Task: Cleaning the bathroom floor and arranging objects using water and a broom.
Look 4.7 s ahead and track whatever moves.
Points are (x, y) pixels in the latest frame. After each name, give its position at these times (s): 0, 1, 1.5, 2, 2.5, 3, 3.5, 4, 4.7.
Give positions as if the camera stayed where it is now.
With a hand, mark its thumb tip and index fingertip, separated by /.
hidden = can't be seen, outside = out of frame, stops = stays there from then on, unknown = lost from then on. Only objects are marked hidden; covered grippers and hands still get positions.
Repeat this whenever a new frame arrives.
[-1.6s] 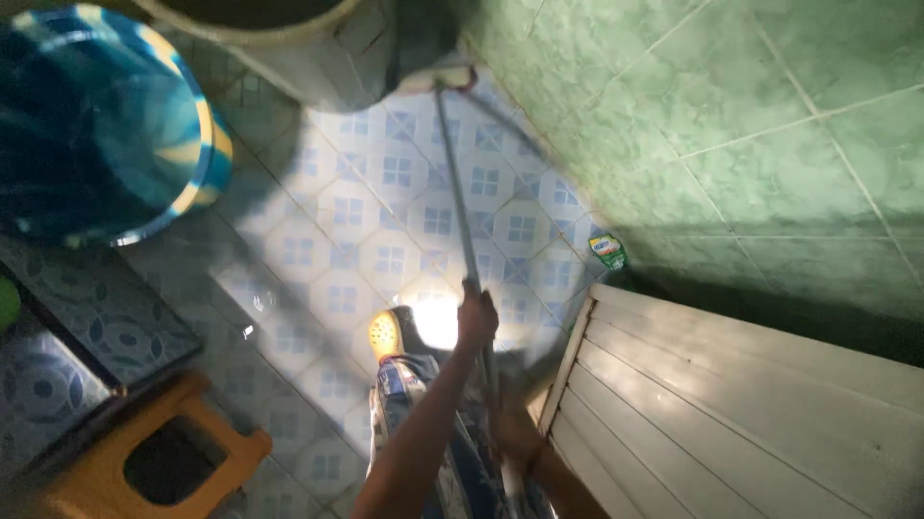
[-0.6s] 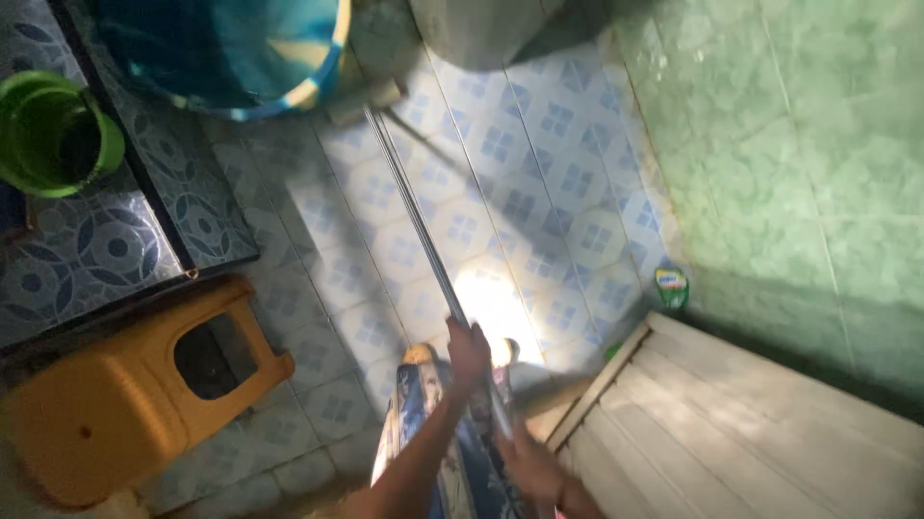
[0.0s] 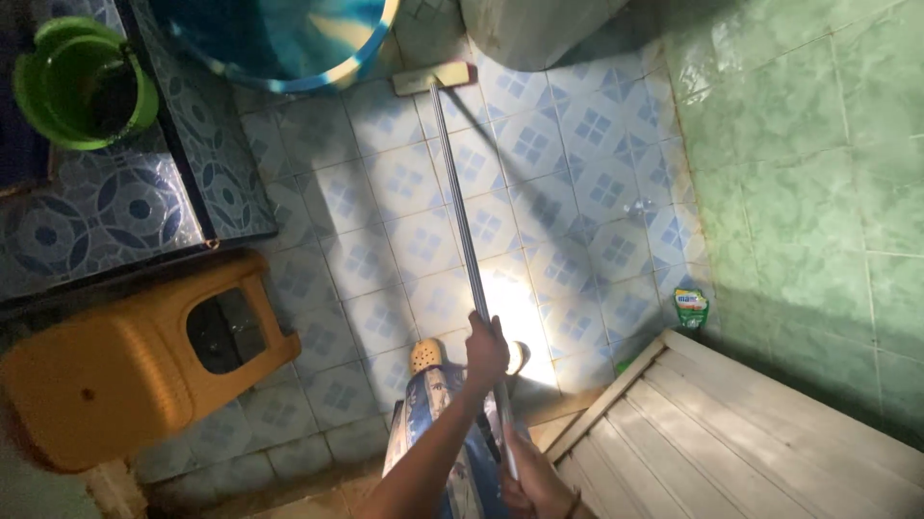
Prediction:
long-handled scrub broom: (468, 248) (393, 247) (400, 264) (451, 259) (465, 248) (518, 322) (558, 315) (607, 357) (523, 244)
left hand: (496, 312)/(482, 309) (442, 305)/(436, 314) (443, 319)/(438, 329) (495, 325)/(486, 336) (489, 325)/(482, 339) (535, 426)/(528, 417) (549, 416)/(543, 399) (589, 460)/(589, 442) (557, 319)/(544, 313)

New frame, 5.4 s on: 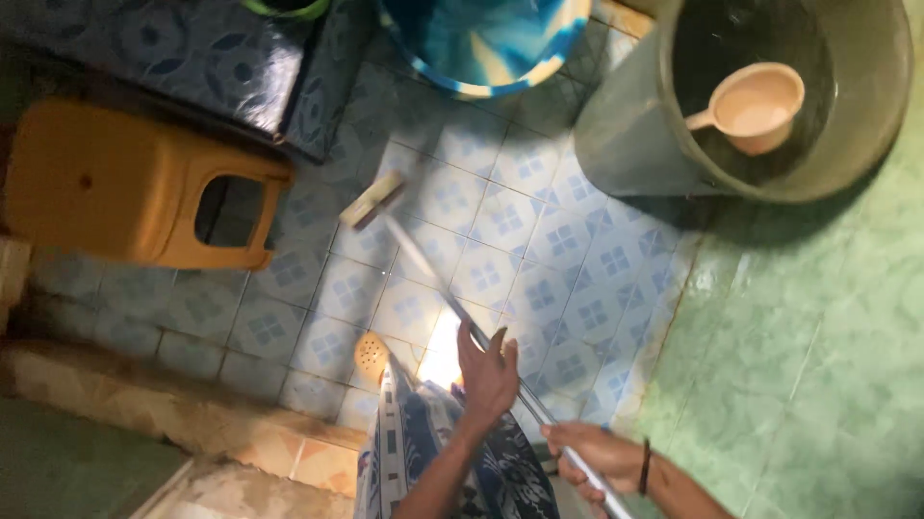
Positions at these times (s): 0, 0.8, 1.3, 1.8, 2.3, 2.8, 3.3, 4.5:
long-handled scrub broom: (465, 317) (75, 314) (60, 289) (93, 281) (255, 268) (499, 307) (626, 341) (415, 339)
orange plastic stool: (133, 187) (133, 187) (133, 187) (152, 229) (332, 280) (545, 313) (678, 316) (589, 269)
left hand: (510, 355)/(483, 326) (95, 346)/(113, 358) (66, 293)/(89, 308) (106, 288)/(105, 298) (259, 307)/(255, 302) (477, 327)/(476, 297) (615, 346)/(616, 318) (461, 352)/(451, 353)
right hand: (547, 426)/(553, 451) (206, 291)/(238, 300) (150, 227)/(196, 234) (179, 239)/(191, 240) (371, 285)/(385, 269) (591, 354)/(606, 342) (670, 362)/(702, 394) (515, 423)/(506, 400)

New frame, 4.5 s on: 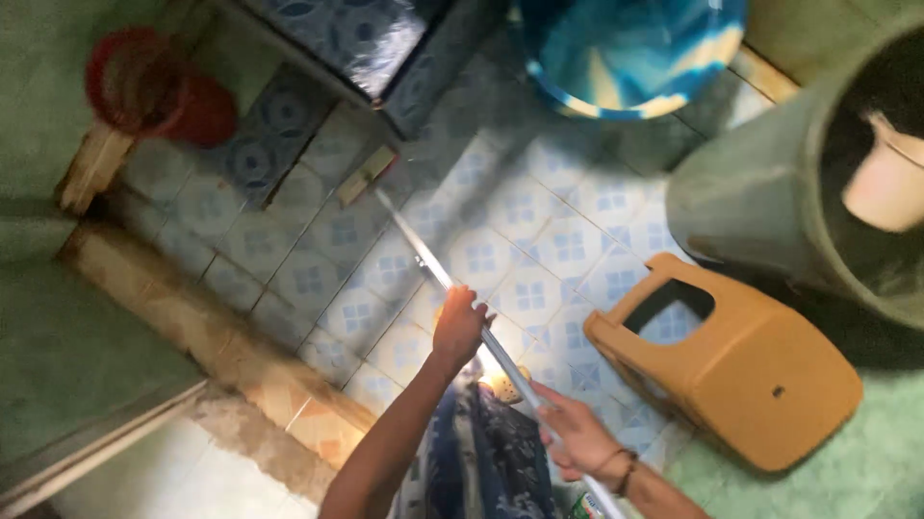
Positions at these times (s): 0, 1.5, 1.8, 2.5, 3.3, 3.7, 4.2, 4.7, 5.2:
long-handled scrub broom: (455, 293) (350, 219) (404, 237) (355, 334) (341, 412) (270, 371) (219, 287) (181, 332) outside
left hand: (498, 322)/(486, 320) (390, 220)/(396, 223) (456, 247)/(446, 251) (416, 322)/(393, 330) (403, 385)/(389, 397) (335, 341)/(321, 353) (284, 279)/(267, 287) (239, 320)/(277, 303) (124, 513)/(130, 474)
right hand: (547, 417)/(538, 388) (466, 282)/(472, 310) (532, 297)/(558, 327) (453, 356)/(483, 380) (442, 422)/(473, 442) (357, 382)/(378, 401) (334, 308)/(349, 328) (255, 360)/(274, 373) outside

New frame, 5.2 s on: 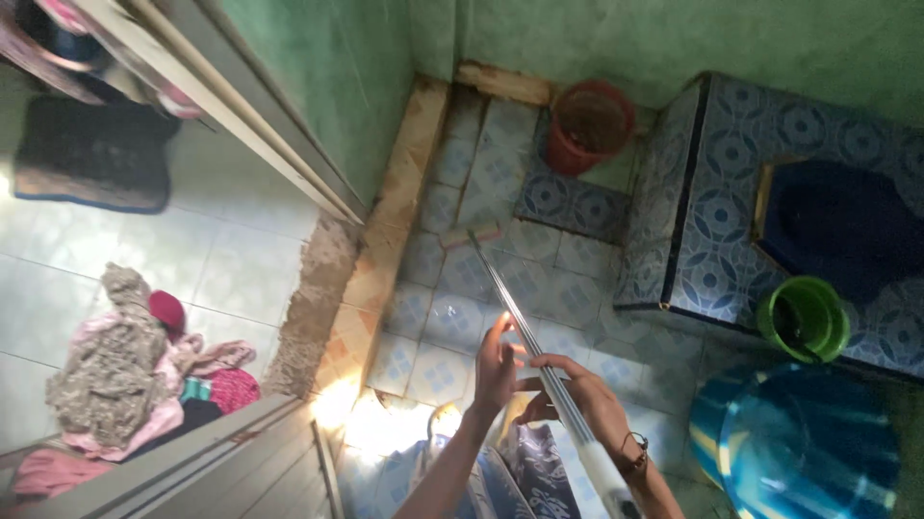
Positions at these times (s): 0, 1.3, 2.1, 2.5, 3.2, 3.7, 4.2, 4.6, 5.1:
long-handled scrub broom: (528, 343) (695, 301) (805, 92) (821, 28) outside (771, 17) stops
left hand: (510, 339)/(510, 314) (701, 298)/(692, 305) (814, 98)/(810, 90) (837, 27)/(839, 7) outside (879, 68)/(871, 71) (918, 234)/(903, 235) (904, 424)/(897, 421) outside
right hand: (560, 380)/(532, 364) (794, 294)/(800, 288) (877, 24)/(870, 49) outside outside outside/(904, 47) outside (876, 454)/(860, 450) outside

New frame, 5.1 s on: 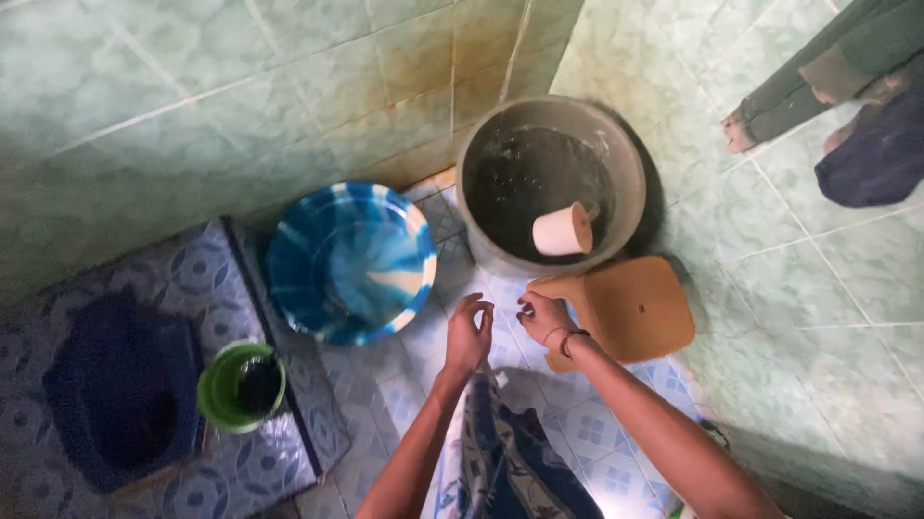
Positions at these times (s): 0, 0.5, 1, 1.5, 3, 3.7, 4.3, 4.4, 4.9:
pale pink water dipper: (563, 231) (584, 233) (593, 232) (612, 181) (421, 221) (515, 177) (468, 249) (441, 293) outside
left hand: (489, 311)/(489, 306) (544, 254)/(543, 247) (586, 212)/(572, 197) (578, 200)/(571, 193) (399, 301)/(404, 307) (445, 294)/(446, 297) (437, 341)/(441, 340) (437, 357)/(440, 357) (424, 515)/(424, 507)
right hand: (519, 313)/(519, 304) (617, 248)/(621, 239) (614, 231)/(618, 227) (615, 214)/(630, 216) (451, 261)/(455, 252) (533, 193)/(545, 197) (499, 275)/(516, 273) (481, 316)/(491, 309) (424, 512)/(423, 505)

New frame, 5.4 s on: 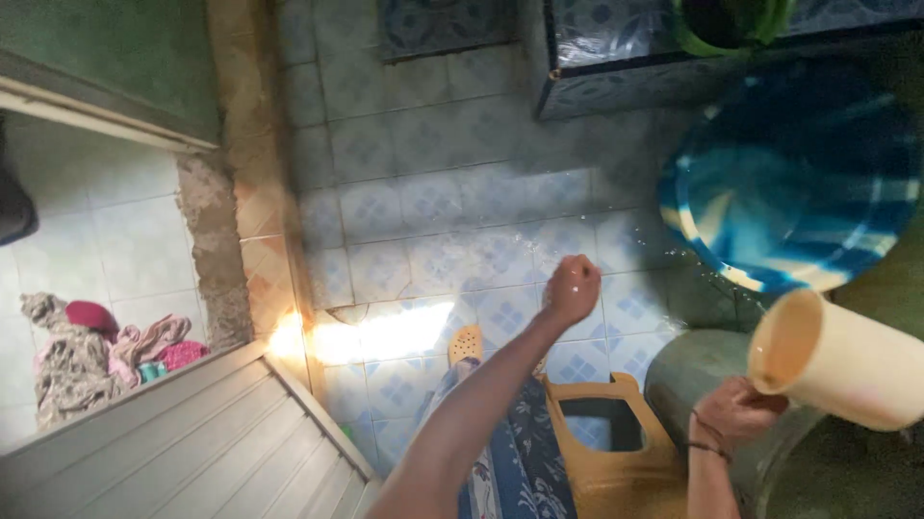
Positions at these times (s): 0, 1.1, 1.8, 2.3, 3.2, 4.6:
pale pink water dipper: (837, 360) (923, 502) (705, 164) outside (881, 383) (807, 341)
left hand: (597, 270)/(589, 274) (823, 420)/(845, 400) (609, 142)/(601, 146) outside (780, 285)/(766, 291) (742, 258)/(737, 257)
right hand: (745, 375)/(764, 377) (876, 514)/outside (638, 217)/(646, 224) outside (782, 379)/(774, 389) (749, 390)/(738, 401)

